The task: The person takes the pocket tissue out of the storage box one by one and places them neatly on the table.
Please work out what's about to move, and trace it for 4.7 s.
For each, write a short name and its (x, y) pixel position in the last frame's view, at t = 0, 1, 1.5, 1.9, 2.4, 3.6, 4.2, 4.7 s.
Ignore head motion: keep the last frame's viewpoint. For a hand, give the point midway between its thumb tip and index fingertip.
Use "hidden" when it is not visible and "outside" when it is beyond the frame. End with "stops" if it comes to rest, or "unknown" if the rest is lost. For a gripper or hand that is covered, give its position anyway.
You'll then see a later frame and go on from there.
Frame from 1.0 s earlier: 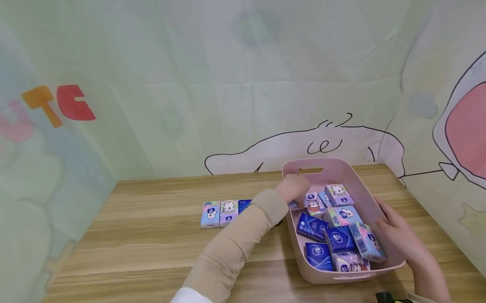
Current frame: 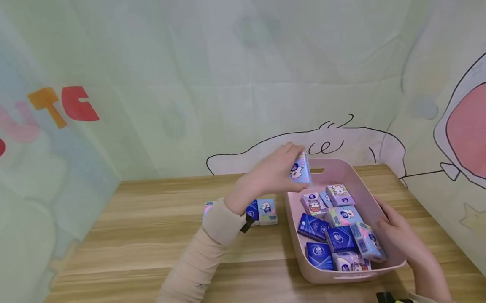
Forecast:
light blue cartoon tissue pack: (300, 169) (217, 190) (198, 205) (194, 212) (197, 214) stops
left hand: (295, 166) (216, 188) (197, 202) (191, 208) (193, 211) (197, 208) (225, 196) (279, 200)

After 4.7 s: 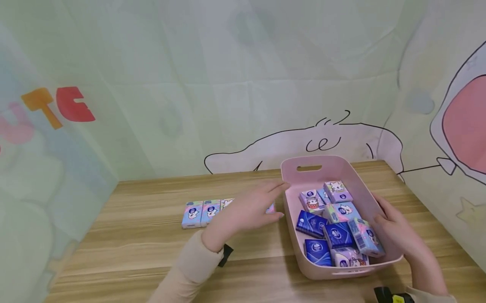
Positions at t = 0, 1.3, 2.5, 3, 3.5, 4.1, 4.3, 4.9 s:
dark blue tissue pack: (339, 235) (343, 236) (339, 227) (328, 209) (269, 193) (256, 220) (258, 227) (267, 234)
left hand: (276, 198) (326, 240) (321, 233) (309, 217) (255, 203) (246, 232) (249, 239) (262, 245)

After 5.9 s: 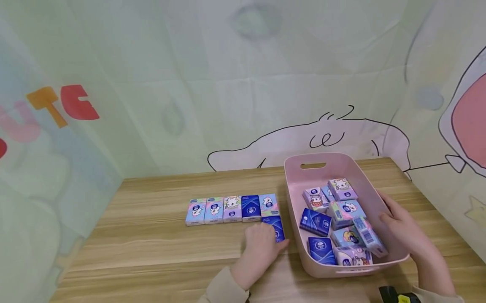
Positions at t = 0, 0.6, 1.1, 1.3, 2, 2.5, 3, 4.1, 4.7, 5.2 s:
dark blue tissue pack: (321, 251) (321, 251) (321, 251) (321, 251) (321, 251) (332, 258) (331, 245) (261, 214) (254, 223) (254, 231)
left hand: (270, 242) (272, 223) (311, 204) (311, 220) (317, 252) (318, 250) (319, 239) (254, 211) (246, 222) (246, 227)

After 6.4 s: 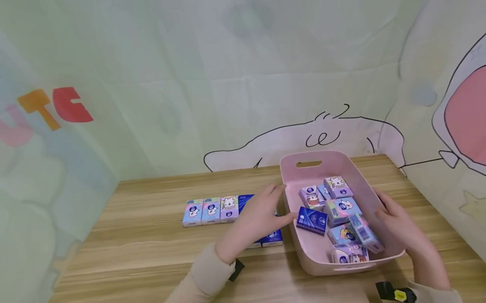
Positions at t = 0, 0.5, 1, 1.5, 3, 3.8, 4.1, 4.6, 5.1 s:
dark blue tissue pack: (311, 221) (316, 228) (320, 232) (317, 233) (324, 191) (252, 218) (237, 225) (230, 228) (230, 232)
left hand: (283, 197) (315, 215) (310, 219) (312, 222) (315, 189) (242, 222) (229, 224) (224, 224) (223, 228)

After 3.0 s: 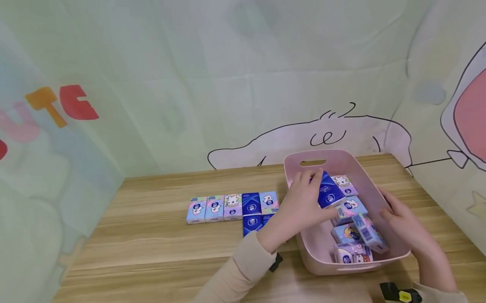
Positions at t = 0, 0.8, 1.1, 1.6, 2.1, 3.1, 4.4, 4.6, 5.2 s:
dark blue tissue pack: (329, 190) (255, 216) (240, 223) (233, 226) stops
left hand: (319, 188) (245, 220) (233, 222) (227, 222) (226, 226) (230, 227) (346, 220) (350, 224) (356, 235)

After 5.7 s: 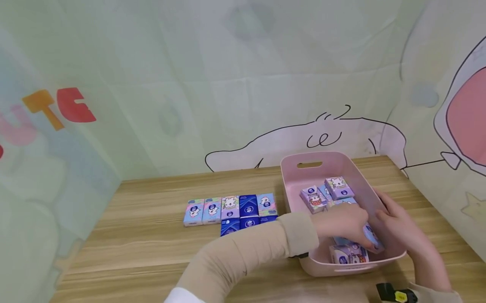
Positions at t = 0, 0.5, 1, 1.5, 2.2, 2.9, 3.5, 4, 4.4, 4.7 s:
light blue cartoon tissue pack: (371, 237) (357, 219) (323, 198) (268, 205) (219, 222) (207, 231) (210, 233) stops
left hand: (356, 238) (339, 223) (308, 196) (254, 203) (206, 221) (194, 229) (197, 231) (197, 232) (201, 228) (216, 217)

